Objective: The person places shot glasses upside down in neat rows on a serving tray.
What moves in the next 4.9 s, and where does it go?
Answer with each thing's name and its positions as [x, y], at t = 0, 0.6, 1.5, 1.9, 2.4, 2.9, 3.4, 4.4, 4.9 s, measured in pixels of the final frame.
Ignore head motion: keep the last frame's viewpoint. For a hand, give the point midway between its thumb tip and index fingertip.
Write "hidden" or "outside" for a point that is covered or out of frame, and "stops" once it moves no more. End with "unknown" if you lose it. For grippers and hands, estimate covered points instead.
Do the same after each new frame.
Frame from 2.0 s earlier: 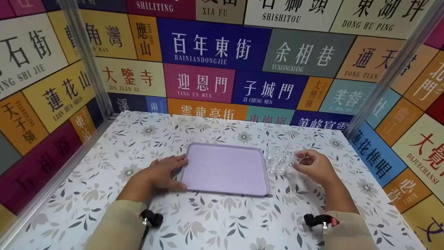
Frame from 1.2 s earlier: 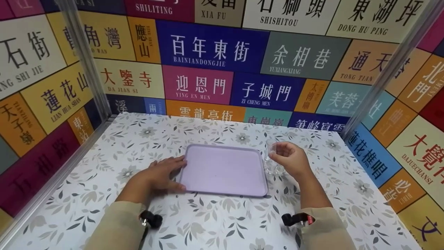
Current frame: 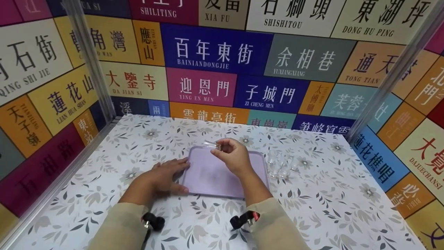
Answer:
clear shot glass: [211, 145] [201, 160] [196, 171] stops
right hand: [219, 144] [202, 153] [198, 164] [204, 158] [236, 145] [274, 141] [298, 142] [298, 160] [297, 162]

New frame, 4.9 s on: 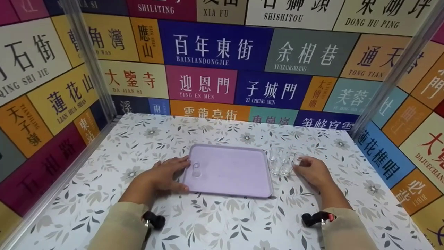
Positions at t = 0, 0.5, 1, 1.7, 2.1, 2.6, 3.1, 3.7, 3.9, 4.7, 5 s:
clear shot glass: [296, 161] [301, 154] [296, 146] [269, 140] [252, 141] [233, 146] [220, 151] [209, 160] [207, 165] [206, 169] [206, 170]
right hand: [300, 159] [303, 154] [299, 144] [277, 140] [260, 137] [238, 139] [224, 143] [211, 151] [210, 155] [208, 160] [214, 155]

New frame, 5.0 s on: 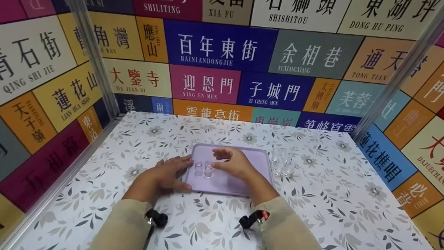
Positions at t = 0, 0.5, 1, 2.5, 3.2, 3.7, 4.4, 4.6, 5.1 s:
clear shot glass: [288, 167] [288, 167] [288, 167] [288, 167] [290, 167] [293, 156] [271, 144] [262, 146] [248, 142]
right hand: [217, 154] [248, 145] [269, 144] [291, 166] [293, 169] [296, 158] [279, 144] [272, 141] [255, 137]

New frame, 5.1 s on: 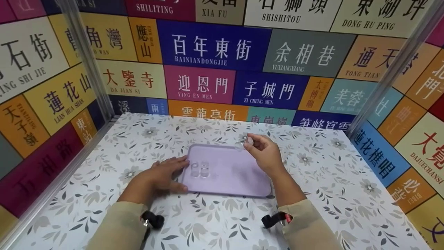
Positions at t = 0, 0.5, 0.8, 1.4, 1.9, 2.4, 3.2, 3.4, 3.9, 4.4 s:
clear shot glass: [243, 141] [229, 146] [220, 149] [219, 163] [217, 168] stops
right hand: [250, 136] [234, 140] [225, 141] [221, 154] [219, 160] [219, 160] [252, 143] [264, 137] [283, 136] [289, 143]

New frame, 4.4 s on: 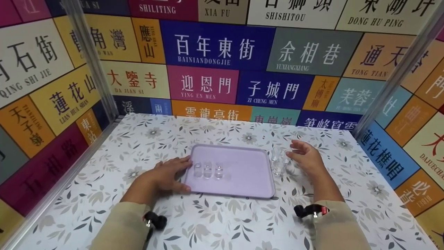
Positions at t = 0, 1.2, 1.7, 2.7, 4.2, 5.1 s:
clear shot glass: [287, 157] [286, 157] [291, 146] [267, 137] [230, 168] [230, 171]
right hand: [293, 143] [290, 156] [293, 147] [270, 139] [234, 158] [237, 159]

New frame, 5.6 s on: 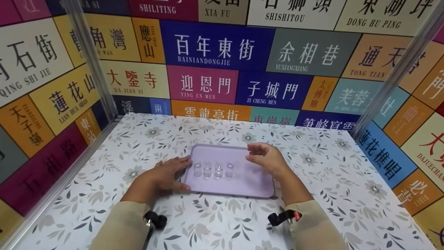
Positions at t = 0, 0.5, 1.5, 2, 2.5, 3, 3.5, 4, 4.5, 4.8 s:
clear shot glass: [277, 167] [277, 167] [277, 167] [278, 167] [279, 165] [278, 153] [273, 146] [258, 142] [248, 146] [245, 154]
right hand: [251, 148] [271, 147] [283, 161] [280, 167] [281, 165] [281, 154] [277, 147] [267, 139] [254, 139] [251, 146]

